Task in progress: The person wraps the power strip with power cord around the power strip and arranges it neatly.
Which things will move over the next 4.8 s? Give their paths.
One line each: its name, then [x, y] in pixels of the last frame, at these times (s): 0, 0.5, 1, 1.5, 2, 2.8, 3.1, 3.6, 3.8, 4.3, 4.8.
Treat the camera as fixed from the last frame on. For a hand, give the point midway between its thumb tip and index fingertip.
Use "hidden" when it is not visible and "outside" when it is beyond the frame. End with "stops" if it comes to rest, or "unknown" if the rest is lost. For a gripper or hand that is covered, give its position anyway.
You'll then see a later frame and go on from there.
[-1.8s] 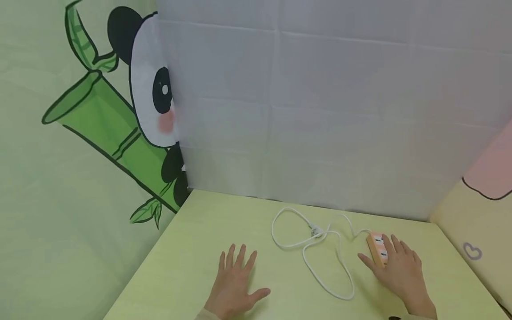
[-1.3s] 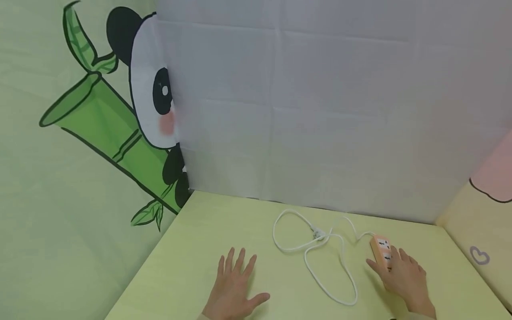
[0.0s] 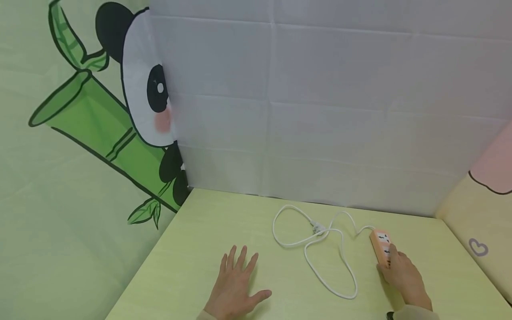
orange power strip with white cord: [383, 251] [387, 249] [387, 246] [388, 243] [390, 234] [385, 226] [384, 233] [376, 238] [373, 239] [370, 234] [371, 227]
right hand: [377, 254] [381, 258] [381, 261] [387, 255] [388, 241] [383, 233] [382, 238] [376, 242] [373, 245] [369, 242] [369, 237]

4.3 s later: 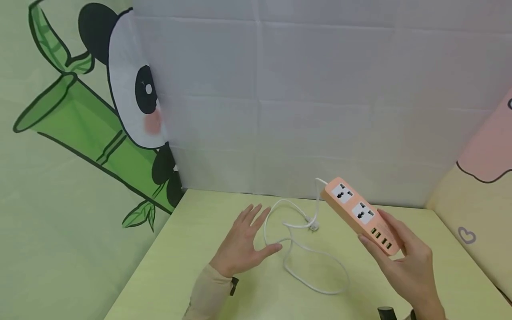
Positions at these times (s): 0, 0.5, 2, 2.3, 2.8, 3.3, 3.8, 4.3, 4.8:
orange power strip with white cord: [362, 216] [360, 211] [377, 206] [385, 206] [385, 215] [383, 216] [374, 212] [365, 212] [357, 219]
left hand: [268, 225] [282, 228] [278, 239] [276, 235] [267, 231] [266, 231] [273, 235] [279, 238] [277, 243]
right hand: [362, 226] [362, 221] [378, 216] [385, 216] [386, 226] [383, 227] [374, 221] [365, 220] [357, 227]

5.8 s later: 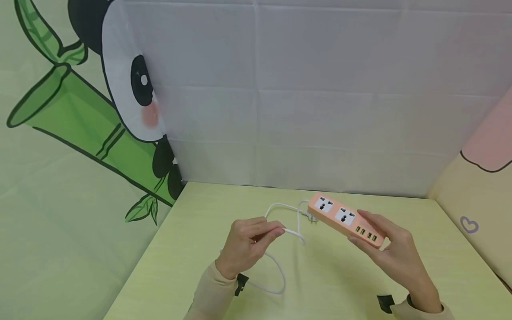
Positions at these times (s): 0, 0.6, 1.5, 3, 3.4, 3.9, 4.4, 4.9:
orange power strip with white cord: [346, 220] [342, 229] [343, 233] [346, 238] [351, 227] [355, 219] [352, 214] [351, 207]
left hand: [277, 231] [277, 227] [279, 220] [282, 221] [290, 215] [298, 213] [298, 217] [291, 222]
right hand: [346, 225] [343, 233] [346, 235] [351, 239] [357, 228] [361, 218] [358, 214] [354, 211]

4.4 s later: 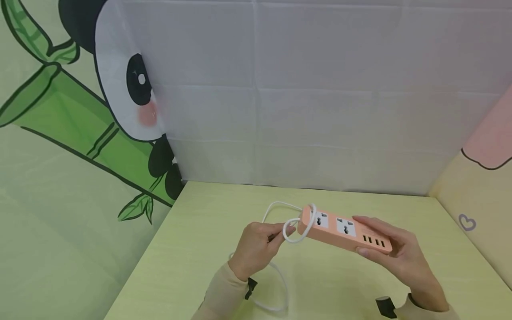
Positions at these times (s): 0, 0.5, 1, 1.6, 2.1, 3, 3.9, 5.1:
orange power strip with white cord: [345, 231] [344, 224] [344, 231] [332, 249] [337, 234] [354, 217] [356, 216] [358, 220]
left hand: [287, 230] [279, 235] [274, 239] [276, 251] [278, 253] [280, 247] [276, 247] [262, 231]
right hand: [351, 232] [348, 229] [349, 237] [338, 249] [343, 237] [358, 224] [358, 221] [361, 225]

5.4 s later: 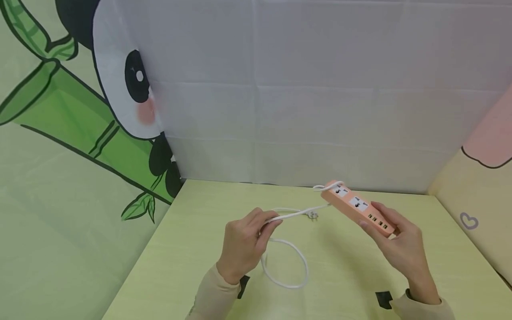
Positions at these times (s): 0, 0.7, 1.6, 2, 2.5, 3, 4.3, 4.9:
orange power strip with white cord: [358, 208] [345, 226] [344, 261] [343, 264] [347, 265] [346, 268] [358, 241] [355, 218]
left hand: [272, 219] [275, 220] [269, 219] [270, 220] [273, 222] [280, 227] [302, 248] [304, 242]
right hand: [359, 213] [345, 229] [347, 256] [349, 259] [354, 259] [353, 262] [363, 234] [361, 215]

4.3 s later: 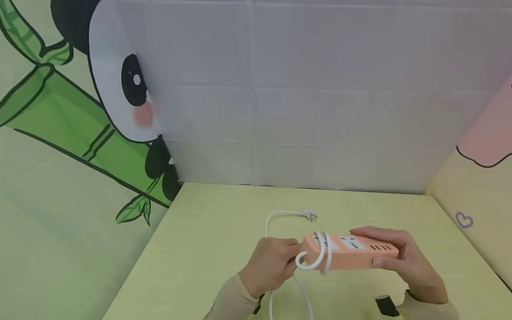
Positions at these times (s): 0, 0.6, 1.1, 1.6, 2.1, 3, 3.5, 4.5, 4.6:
orange power strip with white cord: [350, 250] [348, 226] [358, 216] [368, 220] [369, 217] [387, 209] [433, 207] [404, 194] [401, 194]
left hand: [293, 255] [295, 249] [287, 253] [275, 258] [269, 260] [258, 244] [252, 236] [255, 218] [254, 213]
right hand: [355, 244] [354, 223] [364, 219] [373, 224] [374, 222] [393, 216] [434, 214] [405, 200] [401, 200]

